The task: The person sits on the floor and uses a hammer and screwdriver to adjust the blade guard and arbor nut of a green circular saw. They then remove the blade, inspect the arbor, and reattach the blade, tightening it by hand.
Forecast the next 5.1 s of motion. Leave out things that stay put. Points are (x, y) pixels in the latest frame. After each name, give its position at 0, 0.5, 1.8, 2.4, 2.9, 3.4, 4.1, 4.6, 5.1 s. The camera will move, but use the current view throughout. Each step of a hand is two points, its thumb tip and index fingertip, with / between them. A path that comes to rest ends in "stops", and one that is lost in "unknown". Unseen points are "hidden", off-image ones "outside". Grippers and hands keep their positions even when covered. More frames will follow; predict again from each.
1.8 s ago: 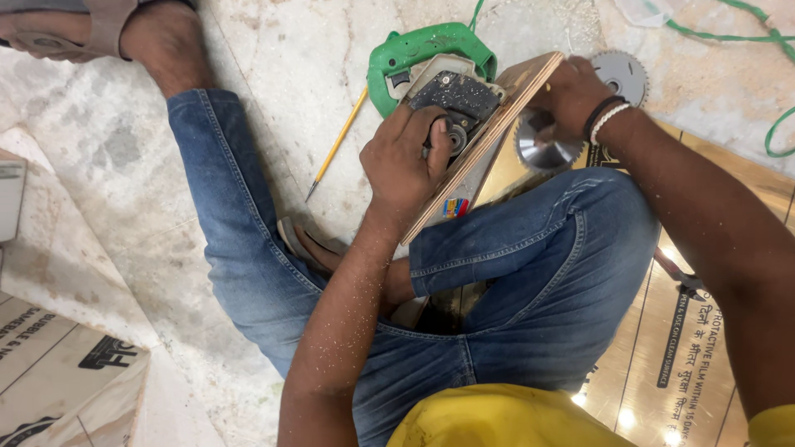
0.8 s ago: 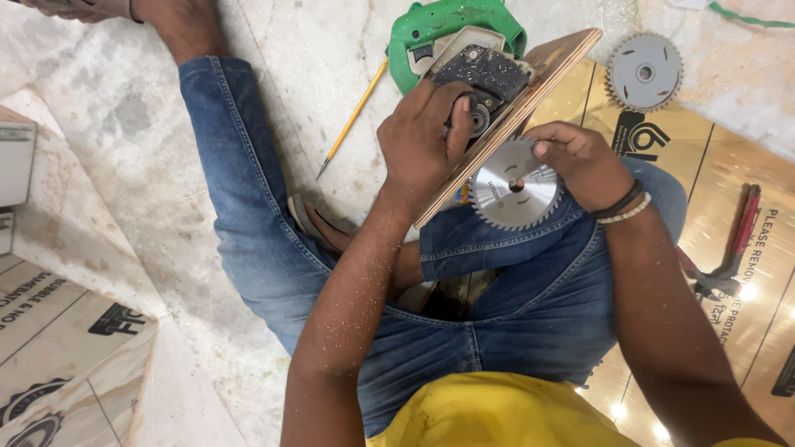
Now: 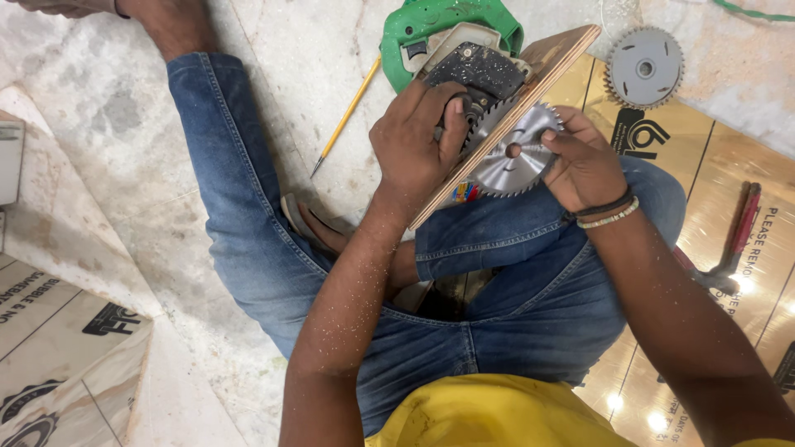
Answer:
green circular saw with plywood base: (476, 77) (479, 69) (469, 75) (472, 77) (473, 76) (463, 71) (462, 85) stops
shiny silver saw blade: (513, 150) (498, 138) (484, 127) (488, 121) (494, 122) hidden hidden hidden hidden
left hand: (459, 95)/(460, 88) (463, 97)/(464, 90) (455, 101)/(456, 91) (456, 100)/(459, 91) (476, 112)/(474, 93) (467, 121)/(467, 100) (432, 131)/(447, 112) (437, 129)/(441, 120) (442, 122)/(440, 98)
right hand: (548, 136)/(540, 115) (525, 149)/(530, 120) (521, 141)/(526, 129) (509, 149)/(515, 143) (520, 142)/(522, 133) (466, 128)/(475, 92) (461, 151)/(472, 113) (471, 134)/(467, 118) (462, 134)/(467, 126)

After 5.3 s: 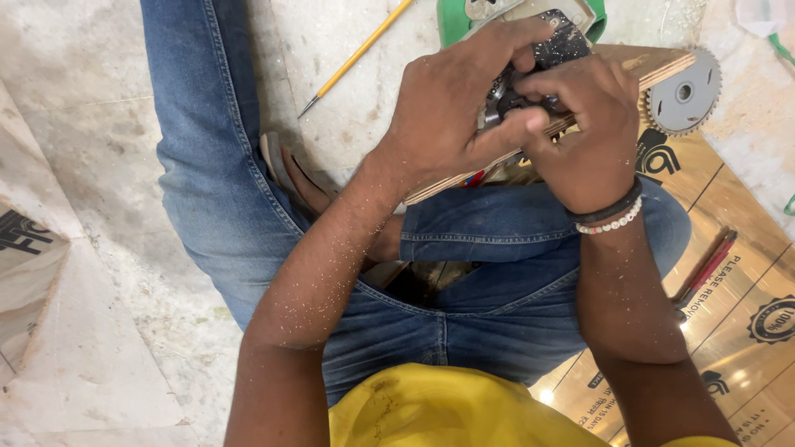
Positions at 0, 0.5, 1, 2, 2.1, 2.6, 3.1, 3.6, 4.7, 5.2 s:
shiny silver saw blade: hidden hidden (543, 114) (543, 108) (545, 107) (544, 109) (541, 107) (543, 107) hidden (493, 129)
small metal arbor bolt: hidden hidden (629, 60) (567, 101) (570, 98) (569, 100) (569, 98) (569, 99) (526, 108) (528, 114)
left hand: (538, 120)/(537, 31) (530, 174)/(528, 13) (513, 131)/(531, 86) (521, 131)/(530, 95) (517, 131)/(530, 98) (506, 120)/(529, 102) (521, 130)/(524, 99) (513, 120)/(526, 104) (503, 96)/(536, 53) outside
right hand: (518, 116)/(527, 96) (482, 107)/(495, 82) (625, 77)/(641, 57) (563, 111)/(571, 100) (565, 108)/(577, 96) (562, 108)/(577, 96) (565, 105)/(576, 94) (564, 105)/(577, 96) (536, 122)/(533, 109) (541, 121)/(529, 114)

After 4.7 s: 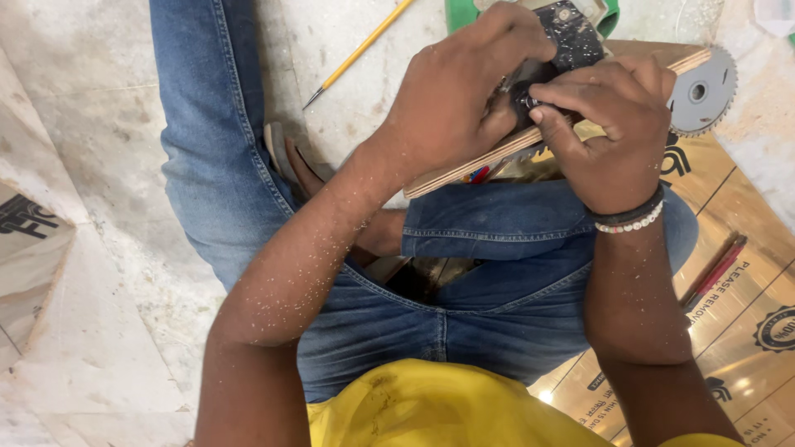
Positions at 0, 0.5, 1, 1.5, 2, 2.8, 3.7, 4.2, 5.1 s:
green circular saw with plywood base: (565, 47) (566, 47) (562, 39) (558, 31) (542, 34) (551, 28) (549, 37) (530, 34) (548, 13)
shiny silver saw blade: hidden (498, 123) (493, 110) (485, 113) (477, 116) (484, 118) (483, 113) (467, 112) (492, 93)
left hand: (509, 89)/(542, 45) outside outside outside outside outside outside outside outside
right hand: (543, 116)/(540, 103) (548, 115)/(536, 107) (535, 110)/(524, 94) (515, 111)/(540, 105) (513, 111)/(524, 96) (508, 103)/(543, 90) (511, 102)/(536, 94) (500, 112)/(522, 98) (537, 69)/(541, 52)

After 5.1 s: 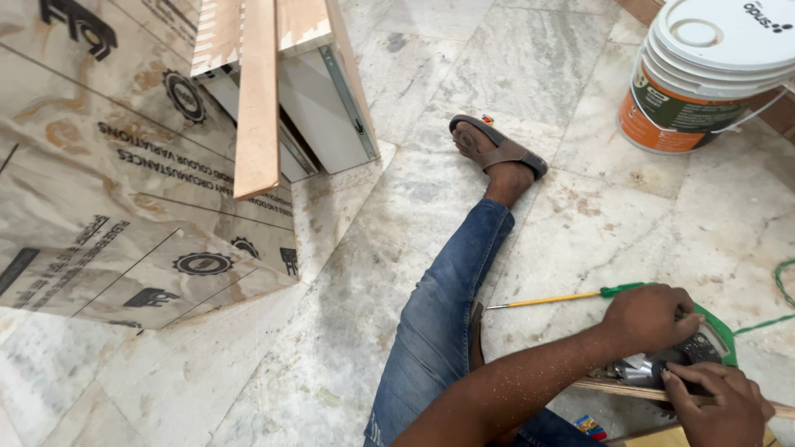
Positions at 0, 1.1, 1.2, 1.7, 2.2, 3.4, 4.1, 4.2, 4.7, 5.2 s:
green circular saw with plywood base: (689, 350) (695, 344) (695, 345) (705, 342) (708, 348) (740, 361) (723, 367) (712, 365) (699, 363) (702, 367)
shiny silver saw blade: (636, 370) (639, 360) (640, 360) (655, 354) (656, 360) hidden (674, 386) (668, 378) (650, 375) (650, 377)
black arbor flange washer: hidden hidden hidden (676, 355) hidden hidden hidden hidden (674, 373) hidden
left hand: (698, 323)/(683, 317) (701, 309)/(692, 300) (701, 315)/(693, 303) (711, 312)/(700, 303) (713, 316)/(702, 307) unknown
right hand: (670, 382)/(677, 373) (649, 367)/(683, 386) (655, 373)/(683, 381) (660, 368)/(689, 373) (679, 378)/(676, 361) (675, 386)/(695, 367) (688, 395)/(701, 384) (679, 389)/(708, 388) (669, 386)/(685, 388) (668, 387)/(678, 379)

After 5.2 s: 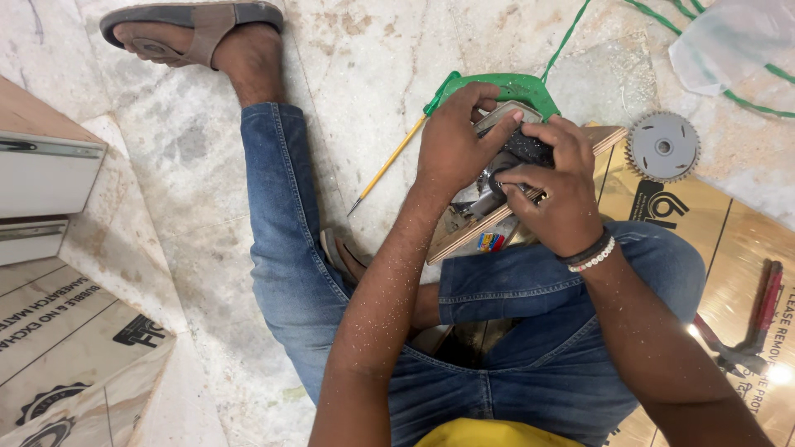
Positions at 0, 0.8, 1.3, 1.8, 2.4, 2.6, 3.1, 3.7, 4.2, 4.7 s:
green circular saw with plywood base: (519, 147) (514, 148) (518, 144) (521, 141) (522, 142) (522, 141) (521, 141) (523, 141) (489, 147) (532, 119)
left hand: (519, 117)/(495, 93) (517, 114)/(496, 94) (518, 112)/(496, 91) (516, 112)/(495, 91) (517, 112)/(494, 90) (518, 111)/(495, 91) (519, 111)/(497, 91) (520, 111)/(498, 91) (493, 108)/(479, 86) (495, 98)/(483, 92)
right hand: (506, 190)/(507, 179) (503, 193)/(505, 177) (501, 191)/(505, 178) (502, 188)/(506, 181) (505, 188)/(503, 182) (505, 188)/(503, 181) (506, 189)/(508, 181) (505, 189)/(507, 182) (483, 184)/(491, 178) (532, 181)/(544, 182)

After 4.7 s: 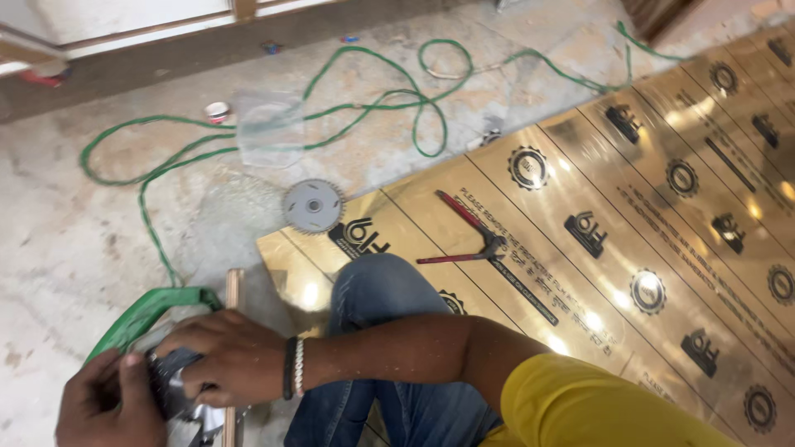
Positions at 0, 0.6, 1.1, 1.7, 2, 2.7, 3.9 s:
green circular saw with plywood base: (168, 358) (171, 354) (169, 361) (153, 386) (137, 386) (98, 386) (85, 386)
shiny silver saw blade: hidden hidden (209, 420) (178, 424) (158, 429) hidden hidden
left hand: (128, 370)/(115, 375) (133, 362)/(120, 366) (139, 366)/(129, 368) (114, 374)/(96, 372) (104, 373)/(84, 375) (55, 389)/(40, 401) (84, 394)/(77, 402)
right hand: (208, 399)/(212, 394) (216, 392)/(222, 396) (217, 405)/(206, 390) (184, 415)/(198, 392) (179, 413)/(192, 399) (142, 393)/(131, 383) outside/(82, 434)

